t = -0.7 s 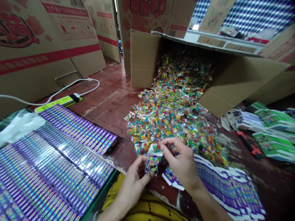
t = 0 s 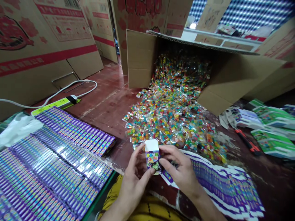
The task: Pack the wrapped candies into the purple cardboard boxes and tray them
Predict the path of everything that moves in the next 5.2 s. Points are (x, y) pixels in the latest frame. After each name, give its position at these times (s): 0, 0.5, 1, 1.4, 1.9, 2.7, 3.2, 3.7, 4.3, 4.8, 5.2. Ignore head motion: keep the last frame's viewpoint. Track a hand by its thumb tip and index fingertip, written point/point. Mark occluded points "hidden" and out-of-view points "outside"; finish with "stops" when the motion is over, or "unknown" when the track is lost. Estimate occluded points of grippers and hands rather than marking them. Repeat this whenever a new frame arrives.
purple cardboard candy box: (153, 160) (156, 174) (155, 171) (155, 172) (133, 164) (111, 148) stops
purple cardboard candy box: (167, 176) hidden hidden hidden hidden hidden (177, 168) (184, 170) (174, 179) (160, 166) (160, 168)
left hand: (154, 168)/(144, 147) (157, 170)/(155, 161) (155, 170)/(147, 163) (153, 173)/(152, 159) (124, 157)/(123, 147) (119, 160)/(115, 161) (168, 177)/(167, 168) (176, 184)/(171, 167) (174, 192)/(179, 175) (159, 163)/(156, 162) (155, 167)/(151, 152)
right hand: (162, 160)/(159, 147) (163, 162)/(162, 163) (156, 162)/(159, 160) (157, 160)/(159, 166) (133, 178)/(135, 146) (134, 146)/(138, 132) (180, 158)/(181, 156) (186, 154)/(190, 160) (175, 187)/(174, 183) (164, 164)/(164, 173) (163, 164)/(163, 151)

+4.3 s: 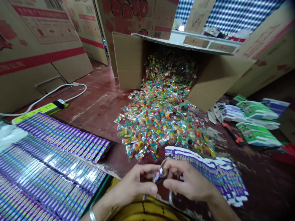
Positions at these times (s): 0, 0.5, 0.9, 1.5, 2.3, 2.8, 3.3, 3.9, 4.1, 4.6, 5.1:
purple cardboard candy box: (160, 174) (149, 164) (149, 166) (149, 173) (147, 175) (144, 186) (114, 165) (142, 160) (144, 158) (147, 166) (145, 167)
clear packet of colorful candies: hidden hidden hidden hidden hidden hidden (137, 148) (145, 142) (143, 148) hidden hidden
left hand: (161, 187)/(167, 171) (150, 162)/(147, 161) (146, 165)/(142, 152) (146, 170)/(146, 160) (144, 173)/(143, 158) (141, 178)/(138, 173) (111, 170)/(116, 160) (140, 166)/(143, 155) (141, 165)/(142, 154) (146, 169)/(144, 158) (143, 169)/(139, 157)
right hand: (164, 183)/(163, 179) (155, 162)/(155, 171) (154, 162)/(153, 150) (154, 161)/(150, 160) (148, 158)/(152, 161) (146, 175)/(141, 171) (139, 147)/(136, 148) (150, 139)/(152, 140) (149, 146)/(146, 148) (152, 157)/(150, 156) (146, 158)/(149, 156)

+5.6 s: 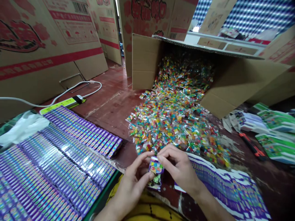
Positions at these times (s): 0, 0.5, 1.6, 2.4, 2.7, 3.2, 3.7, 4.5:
purple cardboard candy box: (156, 172) (132, 158) (130, 152) (116, 147) (119, 147) (117, 151) stops
purple cardboard candy box: hidden (180, 168) (180, 168) (180, 168) (180, 168) (182, 171) (189, 171) (166, 175)
left hand: (153, 172)/(152, 155) (115, 148)/(112, 137) (133, 160)/(131, 153) (116, 152)/(112, 153) (118, 153)/(114, 154) (171, 184)/(168, 177) (182, 185)/(177, 175) (169, 180)/(176, 177)
right hand: (159, 160)/(160, 163) (132, 170)/(135, 143) (181, 159)/(178, 158) (120, 162)/(118, 147) (130, 164)/(126, 150) (185, 156)/(180, 151) (191, 154)/(193, 158) (174, 185)/(172, 180)

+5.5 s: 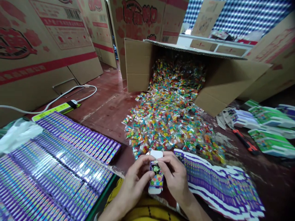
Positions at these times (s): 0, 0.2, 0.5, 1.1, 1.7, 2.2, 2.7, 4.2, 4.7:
purple cardboard candy box: (156, 174) (157, 175) (155, 179) (154, 180) (100, 155) (139, 163) (151, 163) (157, 174) (150, 169)
clear packet of colorful candies: hidden hidden hidden hidden (135, 153) (154, 144) (156, 153) hidden hidden
left hand: (155, 172)/(155, 162) (154, 171)/(150, 161) (153, 173)/(150, 165) (152, 174)/(153, 163) (101, 161)/(99, 148) (137, 171)/(139, 158) (148, 171)/(150, 159) (152, 178)/(151, 157) (148, 169)/(146, 154)
right hand: (161, 163)/(158, 165) (161, 161)/(162, 160) (156, 164)/(160, 164) (157, 167)/(156, 170) (136, 158)/(131, 153) (156, 139)/(157, 141) (157, 148)/(154, 150) (158, 159)/(161, 163) (152, 192)/(152, 151)

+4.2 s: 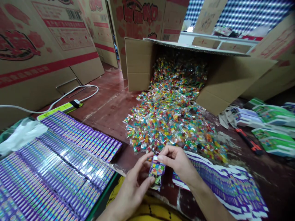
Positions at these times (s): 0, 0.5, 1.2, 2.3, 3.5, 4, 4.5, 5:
purple cardboard candy box: (157, 172) (151, 168) (115, 156) (119, 154) stops
purple cardboard candy box: (178, 178) (178, 178) (178, 178) (181, 168) (172, 185) (162, 166) (162, 175) (161, 179)
left hand: (153, 177)/(152, 156) (149, 168)/(146, 152) (110, 153)/(109, 148) (176, 185)/(172, 174) (179, 203)/(183, 186) (161, 164)/(155, 155) (159, 172)/(160, 160) (157, 173)/(154, 163)
right hand: (158, 157)/(162, 161) (152, 190)/(152, 149) (106, 167)/(119, 134) (181, 154)/(180, 151) (180, 204)/(179, 198) (165, 163)/(166, 167) (167, 164)/(164, 164) (163, 163)/(166, 165)

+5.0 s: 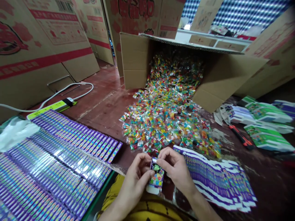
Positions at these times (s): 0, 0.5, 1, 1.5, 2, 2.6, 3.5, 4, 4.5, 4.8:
purple cardboard candy box: (157, 175) (156, 176) (139, 180) (132, 158) (147, 160) (149, 163) (153, 167) (151, 170) (129, 160) (116, 155)
clear packet of colorful candies: hidden hidden (146, 152) (152, 138) (153, 148) hidden hidden hidden hidden hidden
left hand: (153, 170)/(150, 161) (153, 171)/(154, 156) (138, 175)/(133, 168) (133, 163)/(134, 153) (146, 166)/(148, 154) unknown
right hand: (159, 160)/(162, 161) (158, 168)/(160, 163) (151, 178)/(147, 155) (157, 136)/(156, 135) (158, 145)/(156, 147) (164, 153)/(161, 145) (155, 157)/(157, 156) (153, 170)/(153, 161) (124, 177)/(132, 141) (108, 168)/(118, 136)

